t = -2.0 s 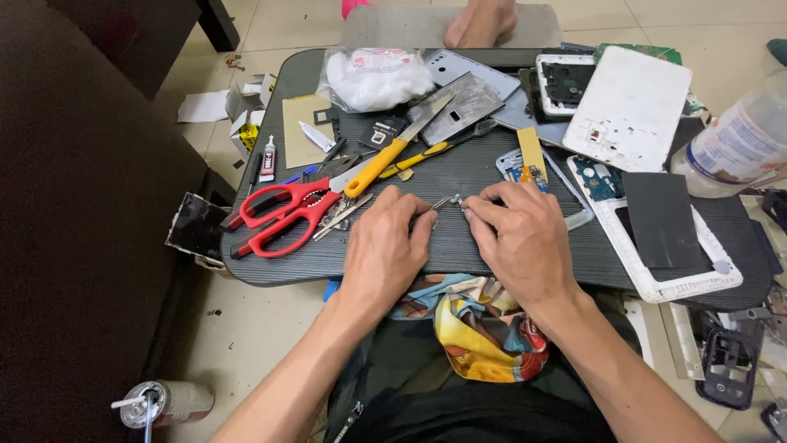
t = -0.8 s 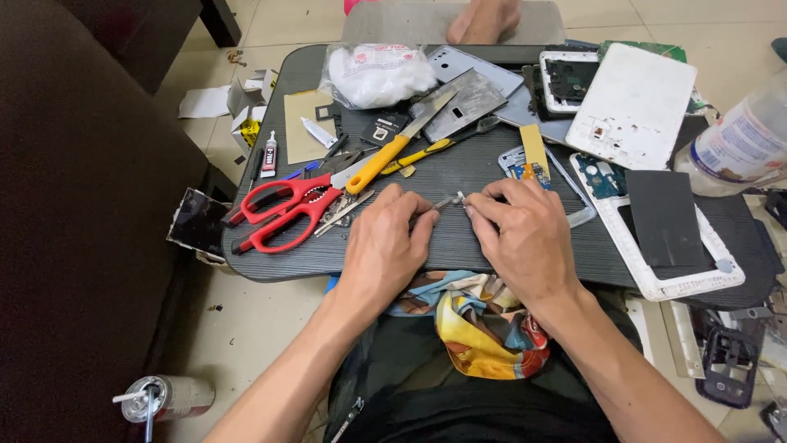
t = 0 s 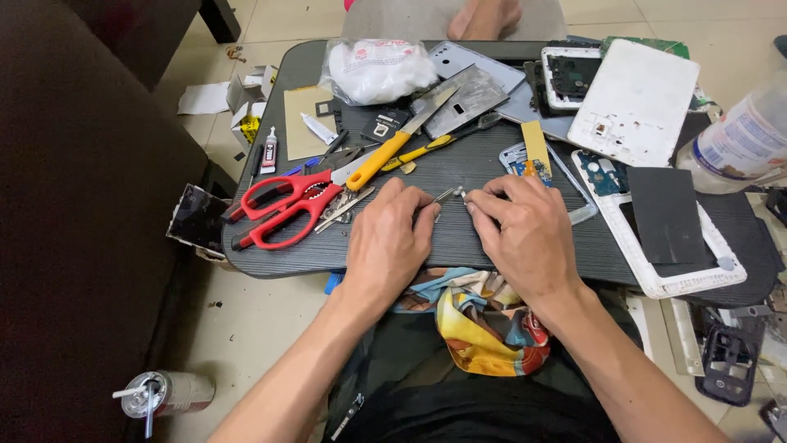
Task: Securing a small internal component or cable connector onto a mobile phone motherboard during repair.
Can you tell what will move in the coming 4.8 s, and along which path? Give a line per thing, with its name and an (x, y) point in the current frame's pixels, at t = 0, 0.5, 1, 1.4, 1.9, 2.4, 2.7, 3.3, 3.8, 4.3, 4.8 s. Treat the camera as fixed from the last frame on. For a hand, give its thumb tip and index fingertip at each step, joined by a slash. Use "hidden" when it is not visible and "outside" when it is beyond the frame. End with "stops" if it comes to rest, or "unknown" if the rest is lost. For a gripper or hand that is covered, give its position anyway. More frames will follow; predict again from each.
metal tweezers: (443, 196) (426, 191) (428, 192) (429, 191) (427, 182) (419, 162) stops
small phone board with orange flex cable: (466, 197) (468, 199) (473, 206) (483, 205) (482, 205) (493, 200) (478, 200) (478, 202) (489, 208) (486, 197) (485, 202)
double-edge razor blade: hidden (434, 214) (434, 214) (434, 214) (434, 214) (434, 214) (434, 214) (458, 192) (462, 184) (467, 179) (470, 182)
left hand: (435, 209)/(429, 208) (430, 202)/(420, 194) (432, 201)/(424, 195) (432, 200)/(422, 195) (431, 197)/(421, 187) (409, 184)/(411, 161) (419, 214)/(431, 204) (453, 198)/(453, 187) (456, 192)/(454, 181) (461, 180)/(464, 174) (462, 185)/(464, 184)
right hand: (473, 202)/(468, 193) (473, 204)/(467, 197) (477, 204)/(473, 203) (488, 215)/(505, 217) (476, 210)/(475, 205) (481, 206)/(484, 201) (483, 203)/(482, 202) (485, 202)/(486, 200) (484, 193)/(486, 195) (486, 197)/(484, 192) (491, 196)/(485, 190)

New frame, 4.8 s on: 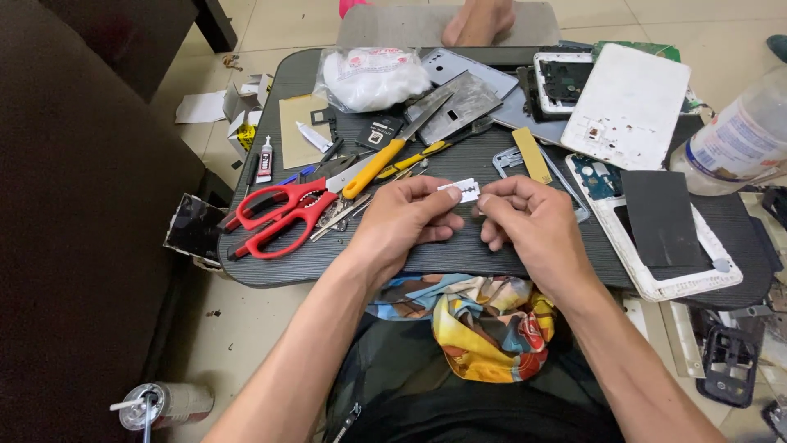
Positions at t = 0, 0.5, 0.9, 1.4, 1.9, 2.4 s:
double-edge razor blade: (461, 191) (475, 201) stops
left hand: (455, 193)/(457, 192) (465, 201)/(465, 211) (463, 202)/(463, 214) (461, 198)/(464, 202) stops

